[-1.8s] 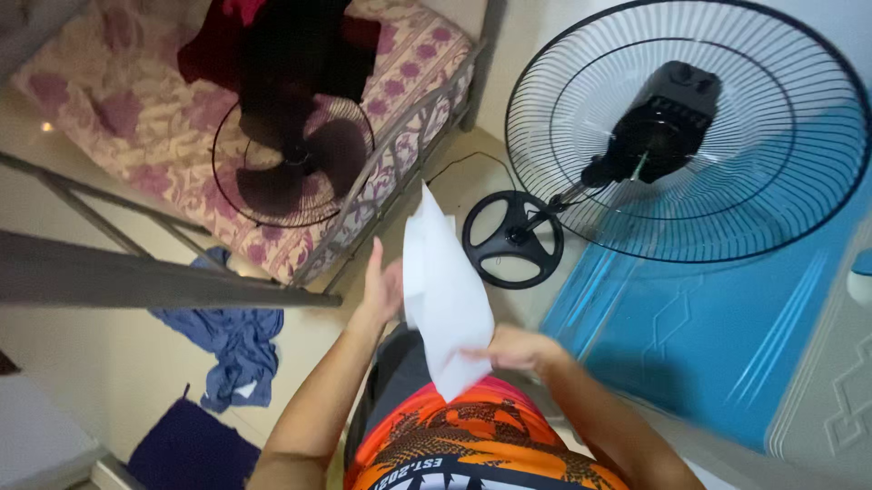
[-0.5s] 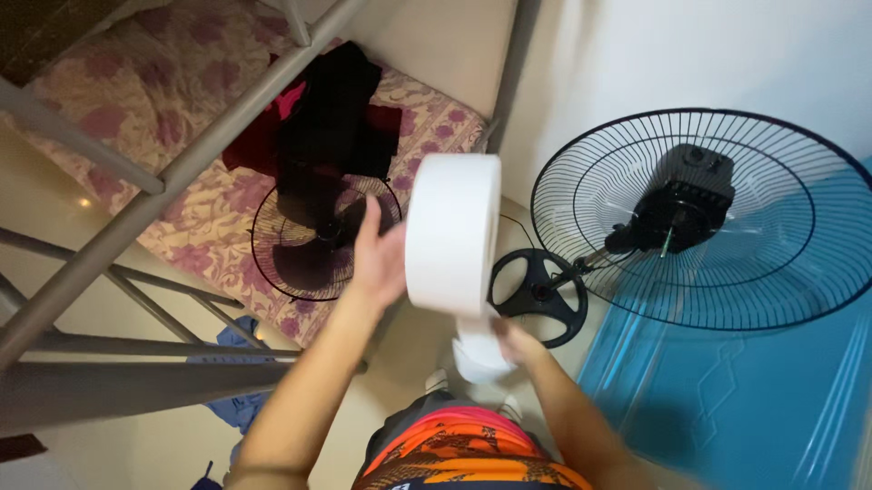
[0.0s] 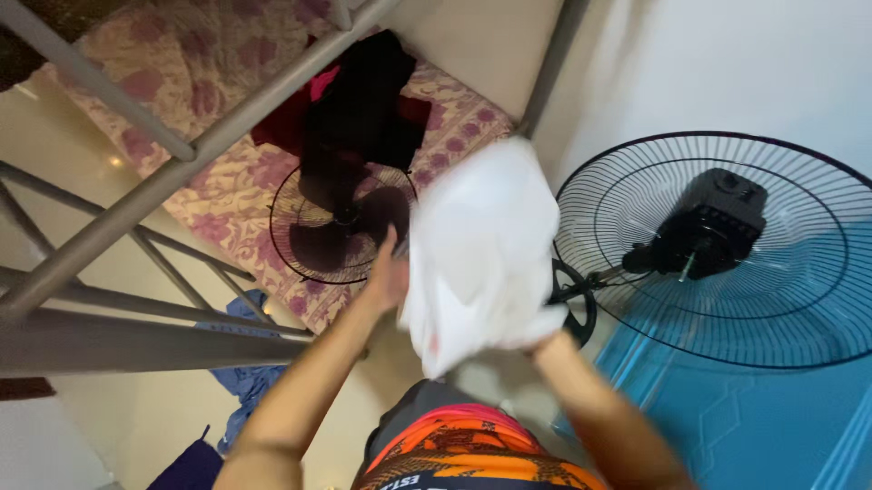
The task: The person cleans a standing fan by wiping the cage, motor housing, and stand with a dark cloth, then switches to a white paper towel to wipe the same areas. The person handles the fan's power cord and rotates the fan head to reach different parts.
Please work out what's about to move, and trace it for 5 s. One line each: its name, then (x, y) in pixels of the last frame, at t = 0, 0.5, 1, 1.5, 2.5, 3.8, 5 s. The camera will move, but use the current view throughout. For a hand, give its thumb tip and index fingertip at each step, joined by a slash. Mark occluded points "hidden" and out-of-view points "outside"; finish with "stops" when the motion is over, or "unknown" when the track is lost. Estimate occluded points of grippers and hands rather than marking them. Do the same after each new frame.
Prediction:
large white paper roll: (450, 265) (439, 246) (407, 294) (415, 231) (381, 320) (377, 292) (377, 292)
white paper towel piece: (490, 259) (475, 338) (469, 342) (480, 317) (452, 252) (547, 280) (653, 307)
left hand: (390, 227)/(433, 241) (376, 209)/(429, 221) (373, 245)/(419, 260) (354, 208)/(393, 206) (381, 326)/(384, 288) (575, 306)/(596, 286) (657, 301)/(657, 292)
right hand: (509, 295)/(478, 292) (509, 282)/(488, 290) (503, 261)/(467, 265) (502, 255)/(457, 263) (460, 235)/(449, 235) (587, 305)/(593, 286) (677, 305)/(667, 297)

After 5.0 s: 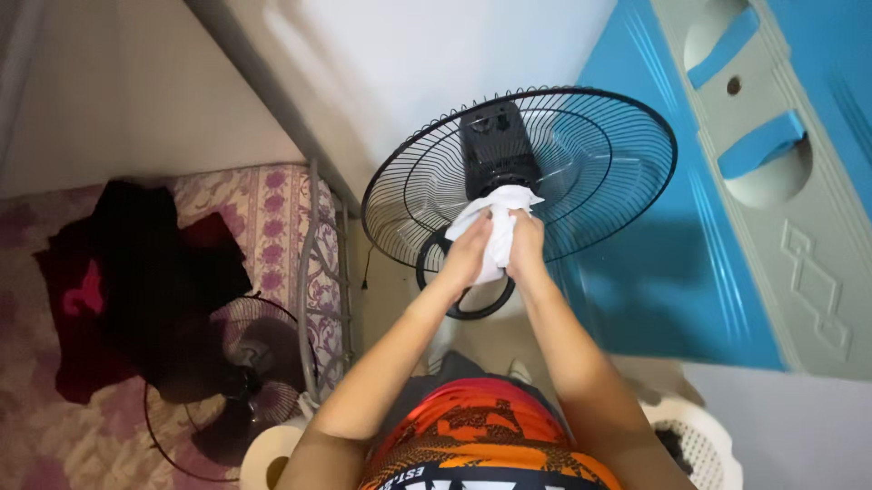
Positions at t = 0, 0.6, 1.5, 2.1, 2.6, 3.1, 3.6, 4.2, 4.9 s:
white paper towel piece: (493, 229) (528, 265) (571, 193) (517, 151) (467, 162) (469, 180) (466, 193) (446, 253) (603, 146)
black standing fan: (501, 174) (501, 174) (535, 174) (558, 191) (546, 186) (535, 185) (547, 192) (527, 201) (553, 210)
left hand: (487, 225)/(490, 211) (483, 268)/(471, 232) (432, 165)/(453, 127) (439, 178)/(464, 141) (422, 177)/(459, 118) (432, 188)/(460, 136) (446, 169)/(482, 160) (417, 189)/(443, 181) (582, 144)/(577, 121)
right hand: (513, 212)/(502, 209) (558, 287)/(569, 258) (580, 201)/(580, 190) (507, 169)/(511, 164) (474, 160)/(480, 152) (470, 173)/(489, 144) (452, 192)/(470, 174) (452, 270)/(464, 245) (612, 137)/(611, 131)

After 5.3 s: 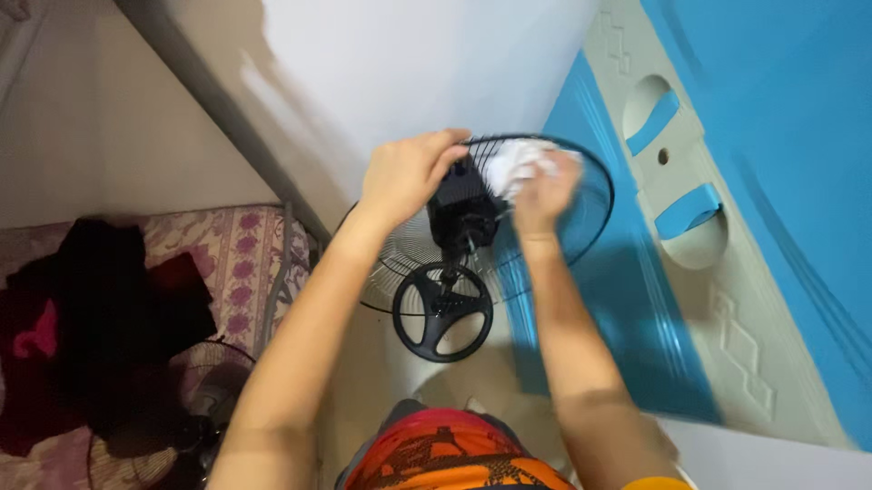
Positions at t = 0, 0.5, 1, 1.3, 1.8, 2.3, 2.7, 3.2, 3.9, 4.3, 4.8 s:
white paper towel piece: (522, 167) (519, 203) (478, 254) (461, 240) (525, 238) (477, 269) (361, 237) (441, 249) (456, 165) (464, 191) (393, 194)
black standing fan: (463, 218) (446, 225) (390, 222) (390, 222) (400, 203) (421, 173) (410, 177) (402, 166) (408, 161) (400, 165) (417, 168)
left hand: (464, 154)/(465, 140) (435, 152)/(438, 130) (483, 319)/(483, 262) (481, 255)/(448, 213) (539, 274)/(533, 221) (474, 288)/(490, 263) (370, 251)/(362, 224) (459, 257)/(435, 231) (486, 197)/(462, 152) (490, 227)/(478, 183) (420, 226)/(393, 186)
right hand: (528, 177)/(526, 166) (535, 190)/(538, 171) (487, 273)/(484, 243) (550, 171)/(546, 152) (539, 190)/(524, 198) (569, 180)/(549, 182) (559, 177)/(542, 185) (554, 176)/(531, 182) (536, 175)/(521, 184) (537, 178)/(518, 182) (558, 183)/(536, 188)

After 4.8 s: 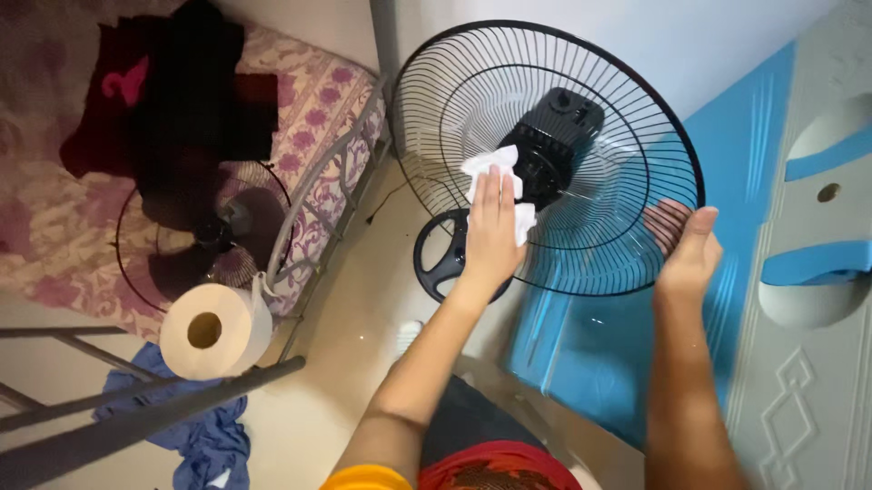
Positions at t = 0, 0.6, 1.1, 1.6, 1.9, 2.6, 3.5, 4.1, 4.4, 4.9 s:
white paper towel piece: (497, 188) (474, 222) (596, 129) (494, 203) (558, 289) (671, 267) (506, 188) (471, 200) (389, 165) (466, 93)
black standing fan: (540, 166) (557, 168) (579, 182) (575, 179) (576, 182) (561, 128) (506, 199) (487, 209) (460, 183) (482, 137)
left hand: (519, 226)/(502, 180) (550, 192)/(524, 201) (580, 164)/(619, 141) (504, 234)/(505, 197) (560, 285)/(568, 271) (667, 195)/(601, 157) (460, 256)/(481, 220) (407, 237)/(426, 210) (357, 187)/(381, 178) (351, 94)/(365, 120)
right hand: (718, 210)/(668, 204) (717, 226)/(676, 226) (747, 249)/(700, 242) (738, 257)/(696, 247) (750, 281)/(735, 248) (715, 265)/(705, 254) (509, 191)/(533, 162) (474, 190)/(487, 162) (388, 170)/(391, 148) (470, 96)/(498, 73)

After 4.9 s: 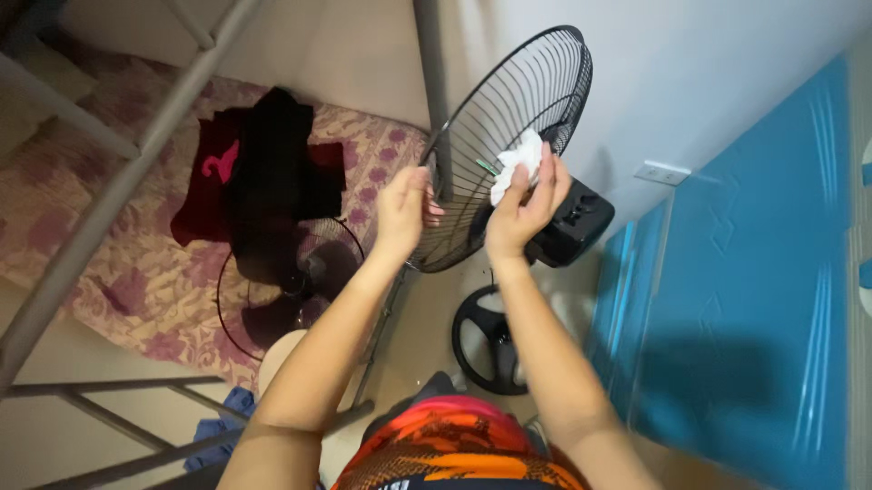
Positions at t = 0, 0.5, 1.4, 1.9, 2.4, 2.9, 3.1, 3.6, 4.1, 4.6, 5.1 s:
white paper towel piece: (518, 166) (487, 190) (486, 169) (473, 209) (482, 235) (457, 255) (533, 257) (679, 225) (697, 198) (594, 214) (541, 206)
black standing fan: (534, 201) (529, 178) (510, 166) (484, 147) (478, 155) (485, 151) (542, 161) (632, 233) (626, 243) (546, 253) (497, 246)
left hand: (419, 173)/(430, 192) (412, 168)/(424, 185) (393, 158)/(406, 180) (391, 146)/(407, 169) (369, 151)/(385, 173) (419, 151)/(427, 168) (525, 201)/(532, 181) (661, 340)/(679, 296) (546, 291)/(571, 282) (446, 215)/(452, 167) (464, 126)/(442, 141)
right hand: (521, 168)/(545, 149) (492, 207)/(497, 184) (483, 189)/(479, 169) (474, 220)/(494, 206) (481, 236)/(489, 226) (458, 250)/(460, 240) (540, 251)/(527, 244) (727, 196)/(684, 198) (731, 192)/(705, 175) (595, 211)/(610, 191) (537, 217)/(547, 192)

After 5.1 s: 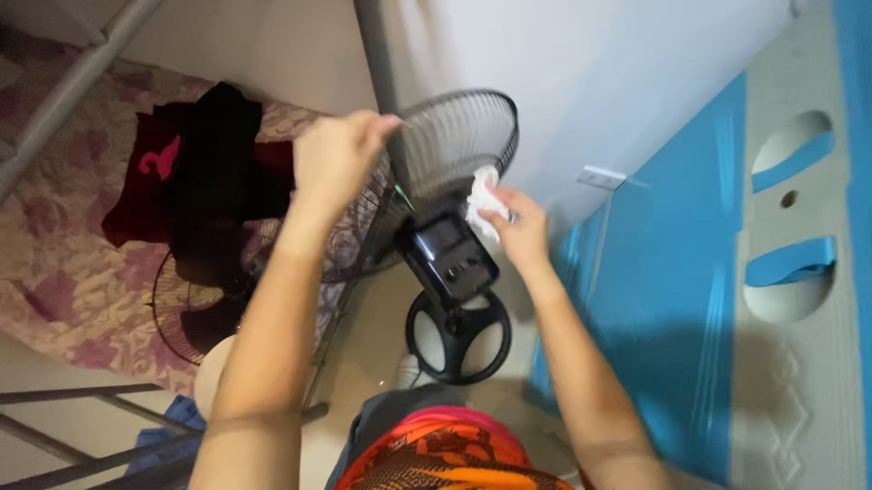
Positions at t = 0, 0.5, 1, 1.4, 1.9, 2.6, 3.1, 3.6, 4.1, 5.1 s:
white paper towel piece: (486, 201) (427, 157) (449, 188) (455, 215) (494, 156) (521, 101) (570, 93) (617, 62) (597, 128) (622, 156)
black standing fan: (436, 242) (380, 231) (356, 232) (356, 233) (401, 232) (497, 177) (511, 161) (546, 164) (536, 175) (598, 165)
left hand: (394, 119)/(375, 135) (309, 92)/(287, 137) (264, 99)/(243, 148) (245, 104)/(221, 161) (311, 130)/(339, 139) (507, 92)/(512, 81) (468, 83)/(472, 18) (473, 121)/(481, 73) (439, 151)/(462, 130) (535, 136)/(542, 110)
right hand: (482, 212)/(491, 187) (428, 177)/(429, 148) (450, 204)/(458, 187) (452, 212)/(453, 201) (494, 142)/(498, 126) (516, 108)/(528, 77) (573, 121)/(576, 67) (641, 89)/(622, 55) (619, 156)/(603, 134) (606, 193)/(614, 165)

